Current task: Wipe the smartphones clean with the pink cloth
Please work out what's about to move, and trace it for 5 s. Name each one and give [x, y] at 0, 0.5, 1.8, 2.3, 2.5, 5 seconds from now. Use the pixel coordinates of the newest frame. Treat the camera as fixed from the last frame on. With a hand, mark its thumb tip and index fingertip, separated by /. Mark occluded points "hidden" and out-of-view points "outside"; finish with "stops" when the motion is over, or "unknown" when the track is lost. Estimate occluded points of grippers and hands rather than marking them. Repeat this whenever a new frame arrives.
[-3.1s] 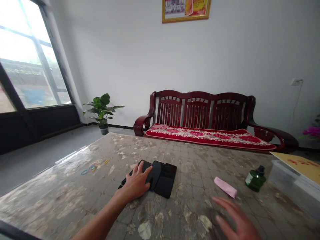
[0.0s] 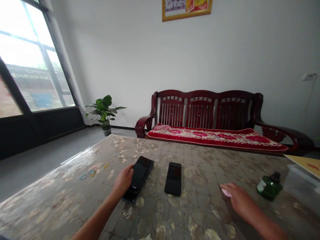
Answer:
pink cloth: [230, 193] [214, 186] [210, 188] [204, 185] [199, 189] [219, 203]
black smartphone: [174, 179] [174, 179] [189, 183] [193, 186] stops
left hand: [132, 169]/[135, 166] [136, 171]/[138, 167] [189, 202]/[188, 182] [192, 204]/[188, 181] [190, 202]/[187, 180] unknown
right hand: [229, 196]/[219, 190] [211, 183]/[207, 176] [213, 197]/[202, 183] [206, 186]/[198, 183] [200, 188]/[195, 189] unknown

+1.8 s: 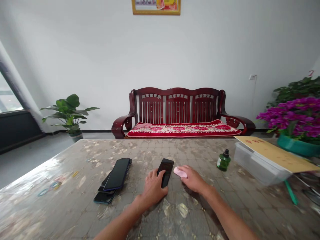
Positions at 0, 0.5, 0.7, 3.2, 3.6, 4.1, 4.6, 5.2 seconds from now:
pink cloth: [181, 172] [176, 170] [171, 175] [187, 182] stops
left hand: [164, 188]/[164, 171] [167, 189]/[164, 171] [166, 188]/[163, 170] outside outside [210, 234]/outside [209, 233]/outside [207, 231]/outside
right hand: [184, 179]/[176, 169] [178, 171]/[172, 170] [173, 174]/[169, 176] unknown

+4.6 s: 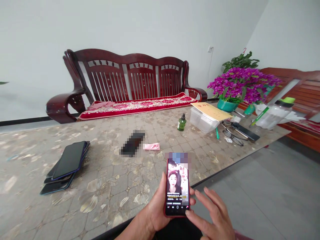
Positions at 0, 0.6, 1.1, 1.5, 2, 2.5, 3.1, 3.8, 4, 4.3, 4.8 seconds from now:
red-cased smartphone with lit screen: [178, 186] [176, 184] [177, 185] [177, 186] [177, 185] [177, 186] [177, 189] [177, 194] stops
left hand: [166, 172]/[193, 192] [164, 172]/[189, 187] [165, 173]/[188, 186] [165, 172]/[189, 186] [164, 173]/[188, 185] [164, 173]/[188, 188] [164, 177]/[186, 188] [167, 179]/[189, 191] stops
right hand: outside/[188, 212] outside/[188, 213] outside/[186, 212] outside/[185, 216] outside/[185, 219] [194, 230]/[185, 206] [195, 207]/[186, 190] [194, 227]/[185, 204] [191, 228]/[182, 205] [191, 225]/[181, 204] [191, 228]/[181, 207]

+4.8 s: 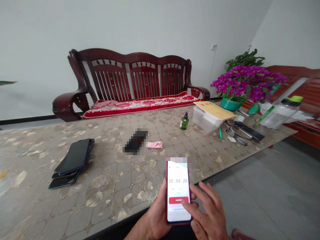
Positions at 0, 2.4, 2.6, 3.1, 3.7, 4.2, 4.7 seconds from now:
pink cloth: [154, 145] [154, 145] [154, 145] [154, 145] [153, 146] [147, 139] [138, 137]
left hand: [168, 176]/[191, 188] [130, 151]/[129, 142] [132, 151]/[129, 141] [134, 153]/[131, 141] [137, 157]/[137, 146] [136, 157]/[140, 153] [139, 160]/[141, 157]

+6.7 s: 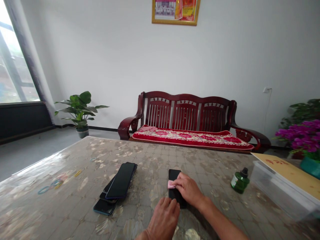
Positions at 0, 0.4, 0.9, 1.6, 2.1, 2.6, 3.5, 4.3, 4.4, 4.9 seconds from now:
pink cloth: [172, 184] [171, 174] [176, 195] [191, 179] [187, 179] [184, 183] [187, 177] [186, 174] [188, 173] [192, 171]
black smartphone: [177, 189] [177, 189] [176, 188] [177, 189] [176, 190] [174, 189] [176, 186] [173, 180] [174, 178] [176, 175]
left hand: [178, 215]/[179, 209] [179, 218]/[179, 209] [171, 207]/[177, 211] [168, 193]/[184, 181] [163, 199]/[164, 182] [167, 199]/[165, 187] [168, 195]/[168, 188] [166, 182]/[163, 184] [166, 180]/[163, 183] [163, 175]/[166, 177]
right hand: [174, 183]/[171, 187] [171, 176]/[171, 175] [177, 194]/[175, 199] [191, 179]/[187, 173] [187, 185]/[183, 174] [187, 184]/[182, 186] [189, 176]/[183, 175] [187, 174]/[184, 173] [190, 172]/[186, 172] [193, 169]/[190, 171]

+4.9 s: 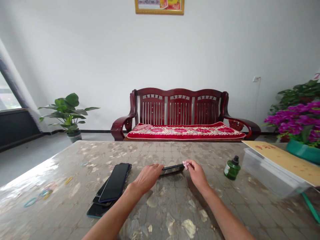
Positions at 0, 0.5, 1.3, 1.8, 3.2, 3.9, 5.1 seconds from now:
pink cloth: [186, 165] [185, 165] [185, 162] [181, 167] [182, 170] [180, 169] [185, 172]
black smartphone: [170, 170] [173, 169] [168, 168] [165, 168] [173, 171] [169, 167] [177, 178]
left hand: [158, 172]/[161, 173] [170, 170]/[170, 171] [164, 168]/[165, 168] [162, 169]/[162, 168] [170, 171]/[171, 170] [163, 169]/[164, 167] [164, 182]/[177, 167]
right hand: [187, 163]/[184, 165] [184, 162]/[182, 165] [187, 163]/[184, 163] [185, 167]/[181, 169] [185, 167]/[181, 168] [182, 168]/[179, 170] [187, 171]/[183, 169]

